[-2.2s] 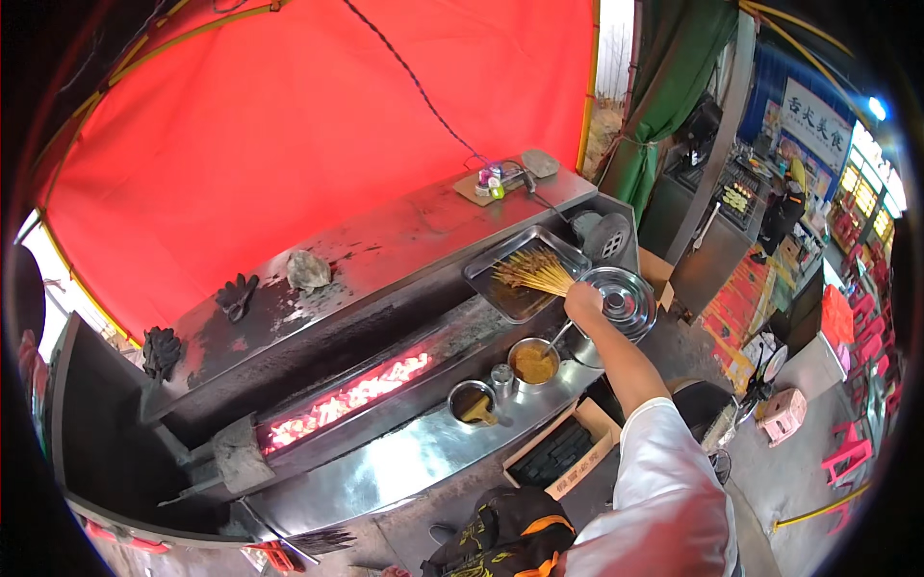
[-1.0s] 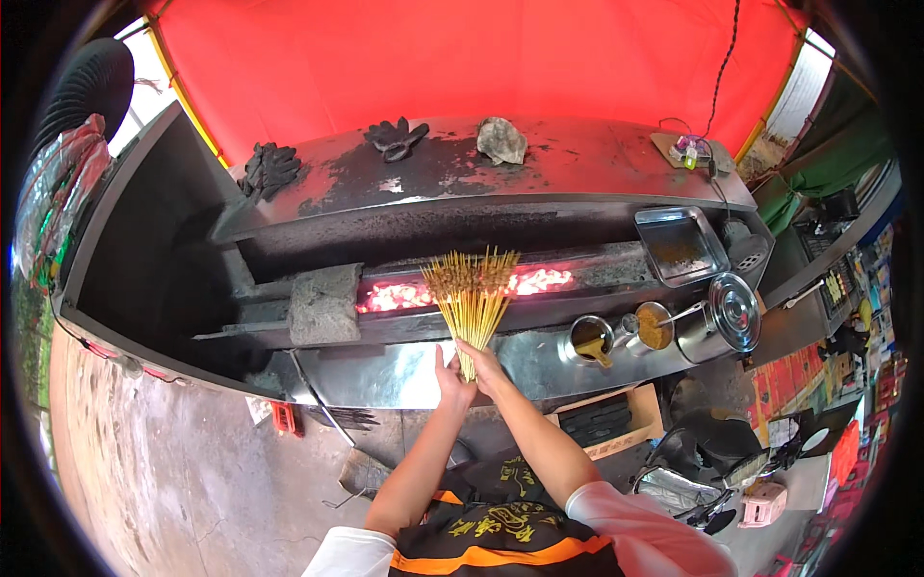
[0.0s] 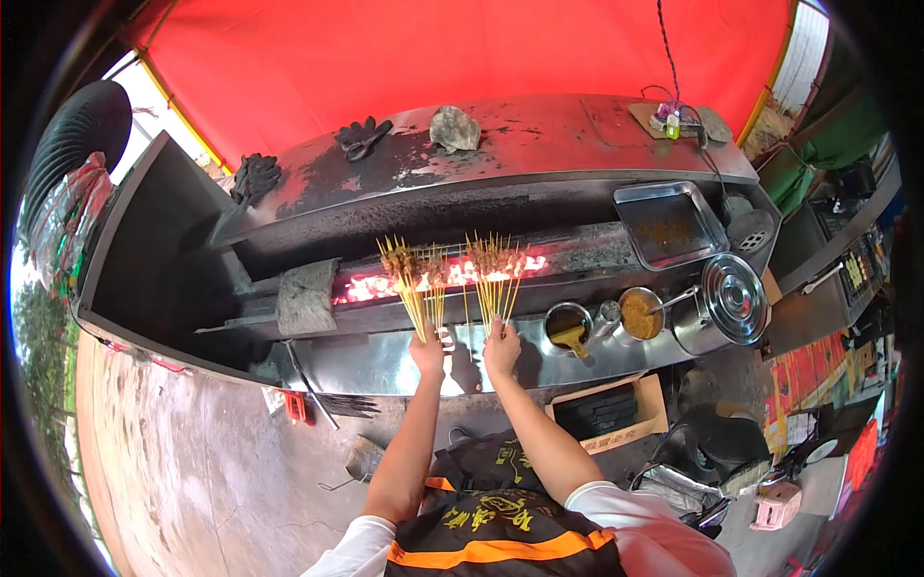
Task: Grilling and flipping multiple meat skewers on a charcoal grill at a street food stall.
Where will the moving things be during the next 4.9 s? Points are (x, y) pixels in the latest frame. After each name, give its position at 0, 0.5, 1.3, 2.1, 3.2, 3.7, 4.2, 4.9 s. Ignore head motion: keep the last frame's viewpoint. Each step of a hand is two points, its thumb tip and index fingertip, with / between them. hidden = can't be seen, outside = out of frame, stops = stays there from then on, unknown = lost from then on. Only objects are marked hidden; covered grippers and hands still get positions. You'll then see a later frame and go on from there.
bunch of bamboo meat skewers: (453, 283) (436, 282) (417, 291) stops
left hand: (429, 323)/(435, 330) (399, 327)/(407, 337) (387, 331)/(399, 336) (391, 337)/(399, 341) (384, 330)/(392, 333) (380, 329)/(390, 332) (375, 330)/(387, 333) (379, 331)/(382, 337)
right hand: (497, 318)/(493, 335) (510, 308)/(524, 306) (404, 333)/(404, 337) (406, 354)/(398, 367) (409, 331)/(411, 334) (408, 328)/(407, 335) (408, 327)/(405, 332) (416, 324)/(418, 323)

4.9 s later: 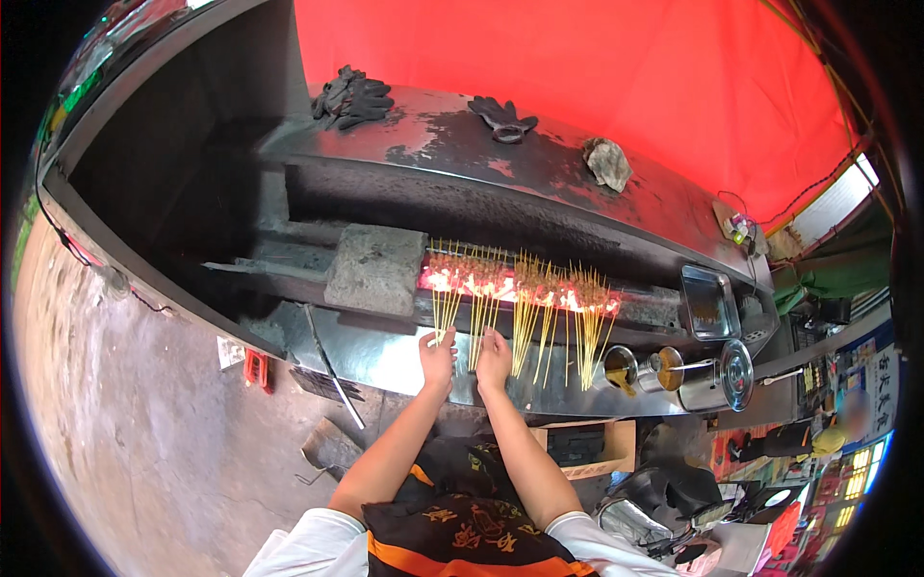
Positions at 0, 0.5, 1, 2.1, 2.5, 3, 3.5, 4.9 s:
left hand: (450, 329)/(446, 335) (494, 382)/(493, 394) (513, 340)/(513, 347) (509, 342)/(508, 352) (513, 340)/(513, 350) (520, 341)/(520, 348) (520, 336)/(521, 346) (541, 366)/(541, 374)
right hand: (493, 332)/(488, 330) (544, 377)/(543, 379) (521, 352)/(517, 355) (537, 344)/(530, 346) (547, 346)/(541, 349) (546, 345)/(542, 350) (536, 346)/(533, 354) (553, 350)/(547, 353)

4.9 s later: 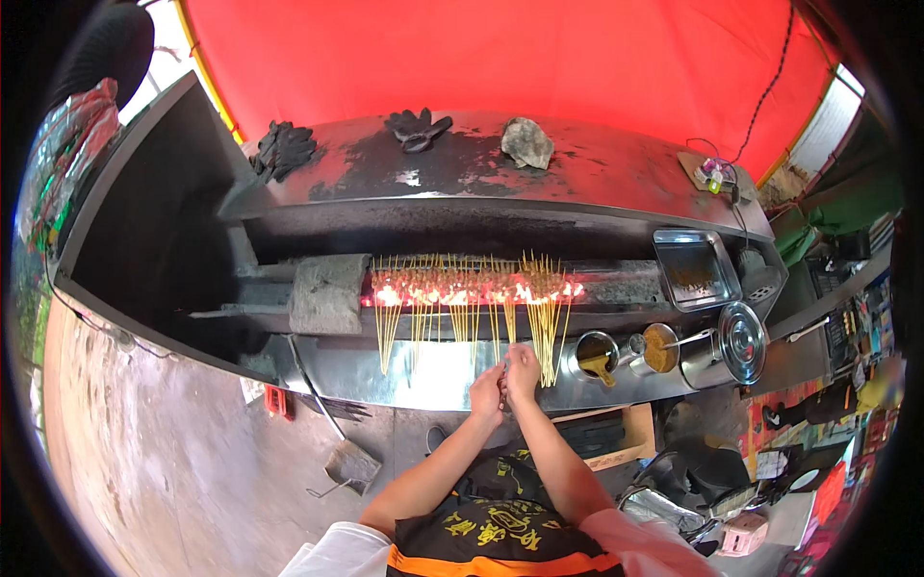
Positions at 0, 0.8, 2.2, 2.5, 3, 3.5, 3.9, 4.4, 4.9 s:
left hand: (501, 364)/(503, 371) (504, 360)/(507, 368) (522, 347)/(526, 353) (524, 339)/(527, 346) (549, 347)/(566, 355) (534, 355)/(543, 356) (521, 357)/(530, 355) (527, 351)/(533, 352) (531, 354)/(538, 352)
right hand: (515, 346)/(511, 349) (543, 351)/(542, 354) (550, 343)/(545, 349) (557, 341)/(554, 347) (565, 341)/(562, 349) stops

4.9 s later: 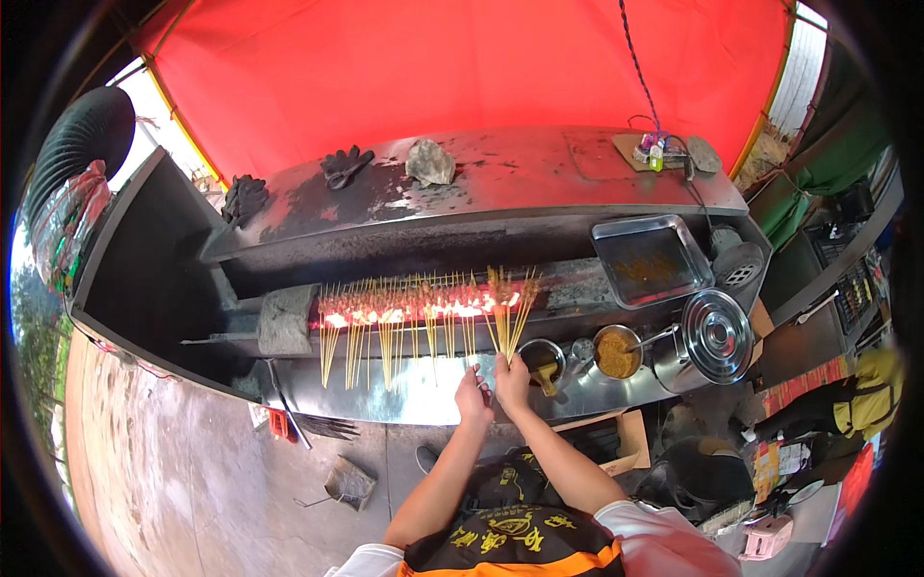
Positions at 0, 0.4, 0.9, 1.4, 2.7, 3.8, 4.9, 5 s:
long-handled metal spatula: (284, 404) (284, 404) (284, 404) (284, 404) (291, 402) (313, 338) (295, 410) (295, 402)
flat gray stone slab: (287, 320) (287, 320) (287, 320) (287, 320) (287, 320) (275, 326) (253, 323) (253, 323)
left hand: (469, 367)/(478, 365) (473, 360)/(483, 364) (469, 359)/(478, 363) (494, 360)/(505, 363) (340, 424)/(346, 433) (351, 523)/(354, 526) (322, 504)/(325, 504) (315, 499)/(318, 499)
right hand: (502, 353)/(504, 361) (506, 354)/(507, 360) (506, 353)/(503, 359) (519, 351)/(511, 355) (355, 434)/(370, 431) (383, 362)/(396, 353) (358, 442)/(374, 445) (339, 431)/(351, 430)

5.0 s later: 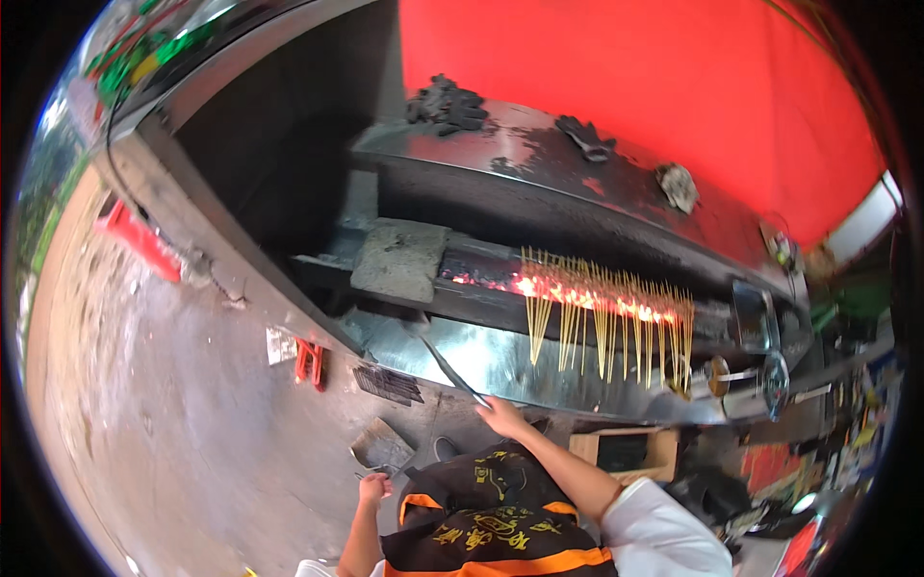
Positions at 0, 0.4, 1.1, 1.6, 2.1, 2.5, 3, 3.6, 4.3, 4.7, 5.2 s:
long-handled metal spatula: (450, 372) (403, 366) stops
left hand: (381, 476)/(385, 475) (413, 412)/(416, 413) (535, 350)/(521, 336) (527, 344)/(508, 334) (523, 337)/(499, 328) (518, 331)/(500, 331) (529, 326)/(530, 339) (523, 330)/(531, 343) (519, 338)/(523, 339) (519, 337)/(521, 343) (520, 347)/(521, 361)
right hand: (474, 408)/(482, 408) (436, 409)/(440, 391) (568, 352)/(601, 338) (571, 357)/(606, 335) (585, 347)/(596, 348) (593, 345)/(595, 350) (561, 336)/(563, 352) (559, 343)/(547, 344) (573, 346)/(561, 347) (574, 347)/(565, 348) (577, 344)/(570, 345)

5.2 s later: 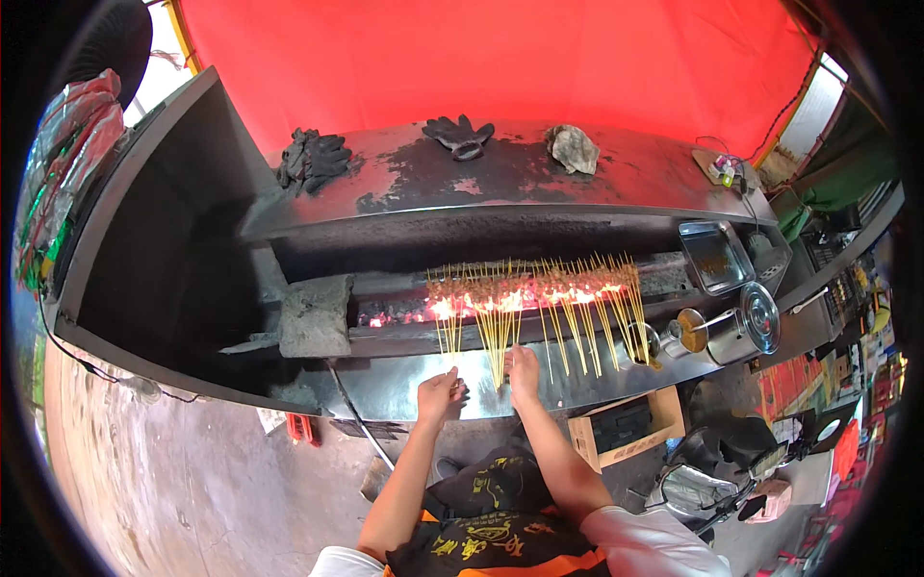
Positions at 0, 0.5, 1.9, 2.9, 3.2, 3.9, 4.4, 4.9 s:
left hand: (453, 369)/(460, 382) (437, 434)/(442, 441) (612, 348)/(609, 333) (432, 474)/(440, 474) (542, 393)/(547, 398) (548, 374)/(549, 378) stops
right hand: (516, 347)/(511, 349) (514, 348)/(510, 349) (580, 344)/(594, 339) (550, 338)/(555, 355) (543, 345)/(531, 353) (550, 352)/(546, 359) (552, 350)/(547, 359) (558, 347)/(555, 359)

